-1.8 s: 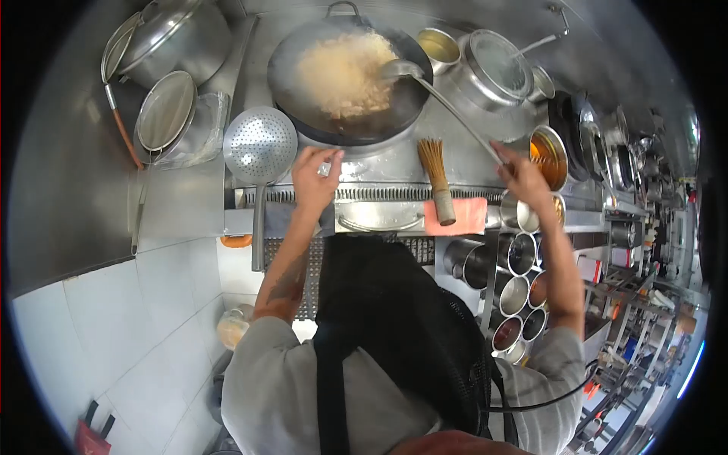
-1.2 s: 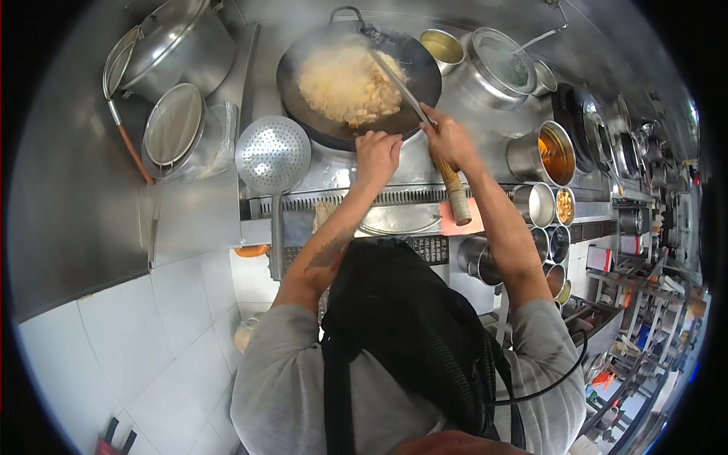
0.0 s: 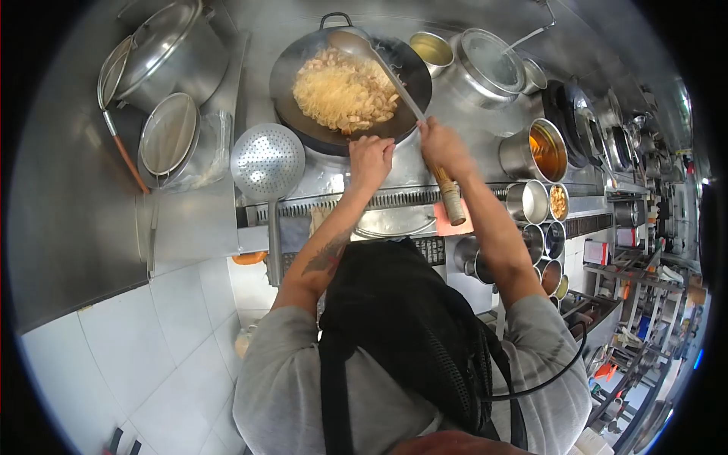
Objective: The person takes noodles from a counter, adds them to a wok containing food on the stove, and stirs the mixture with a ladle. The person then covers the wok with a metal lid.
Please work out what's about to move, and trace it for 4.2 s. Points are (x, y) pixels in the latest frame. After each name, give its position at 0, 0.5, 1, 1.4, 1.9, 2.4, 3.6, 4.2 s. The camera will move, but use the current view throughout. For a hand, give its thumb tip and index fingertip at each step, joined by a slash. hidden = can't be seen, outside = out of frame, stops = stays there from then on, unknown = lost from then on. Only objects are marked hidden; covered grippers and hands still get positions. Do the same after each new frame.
long metal ladle: (392, 77) (422, 97) (412, 106) (423, 111) (395, 114) (399, 67) (427, 166) (429, 89)
left hand: (393, 147)/(393, 142) (394, 148)/(392, 142) (394, 150)/(392, 144) (394, 147)/(394, 139) (392, 149)/(393, 141) (391, 148)/(393, 141) (329, 182)/(324, 172) (326, 188)/(320, 175)
right hand: (419, 122)/(427, 126) (451, 152)/(451, 133) (438, 153)/(435, 132) (447, 161)/(443, 141) (437, 173)/(432, 151) (417, 103)/(419, 89) (486, 225)/(482, 204) (456, 140)/(457, 128)

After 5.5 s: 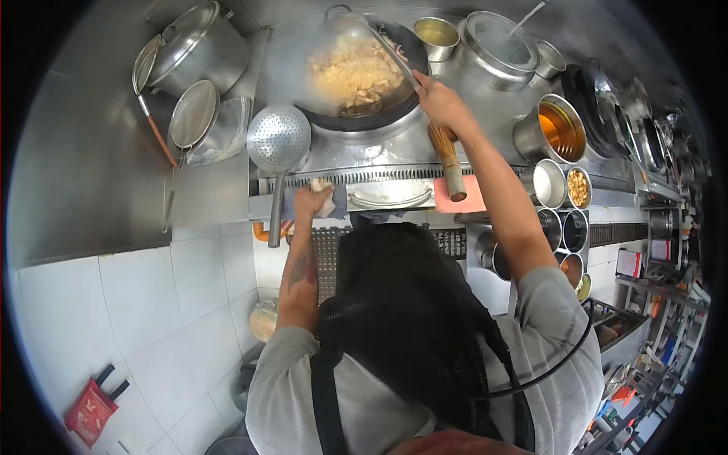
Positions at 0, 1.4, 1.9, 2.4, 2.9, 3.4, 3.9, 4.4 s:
long metal ladle: (389, 51) (398, 111) (421, 101) (395, 120) (386, 77) (437, 111) (533, 55) (479, 40)
small beige cloth: (323, 197) (360, 138) (348, 122) (326, 183) (324, 189) stops
left hand: (331, 187)/(314, 190) (357, 121)/(364, 122) (342, 111)/(352, 113) (328, 169)/(336, 173) (349, 158)/(324, 149) (393, 107)/(384, 112) (380, 116)/(370, 110) (301, 202)/(288, 193)
right hand: (418, 89)/(414, 75) (437, 164)/(425, 135) (449, 170)/(450, 142) (427, 164)/(423, 138) (419, 128)/(418, 108) (492, 162)/(482, 135) (536, 61)/(543, 65) (516, 62)/(504, 64)

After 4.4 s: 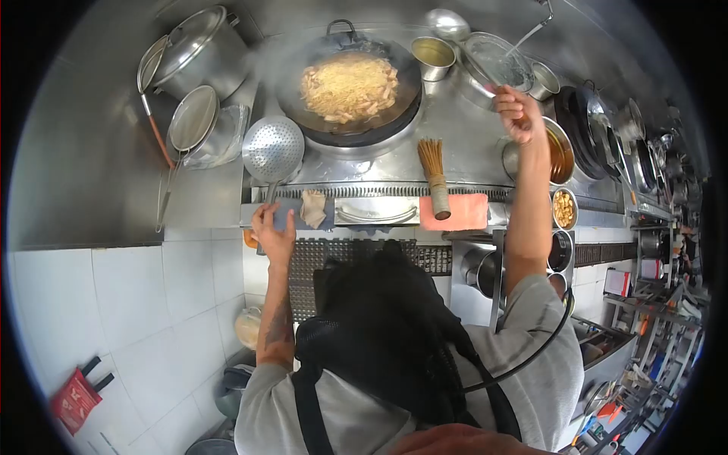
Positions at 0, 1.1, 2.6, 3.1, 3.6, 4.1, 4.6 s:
long metal ladle: (472, 63) (479, 183) hidden hidden (477, 182) (477, 182) hidden
large round metal lid: (189, 43) (189, 43) hidden (352, 81) (345, 81) (351, 87) (351, 87)
left hand: (290, 213)/(278, 204) (203, 262)/(189, 253) unknown
right hand: (505, 87)/(493, 89) (455, 248)/(463, 234) unknown

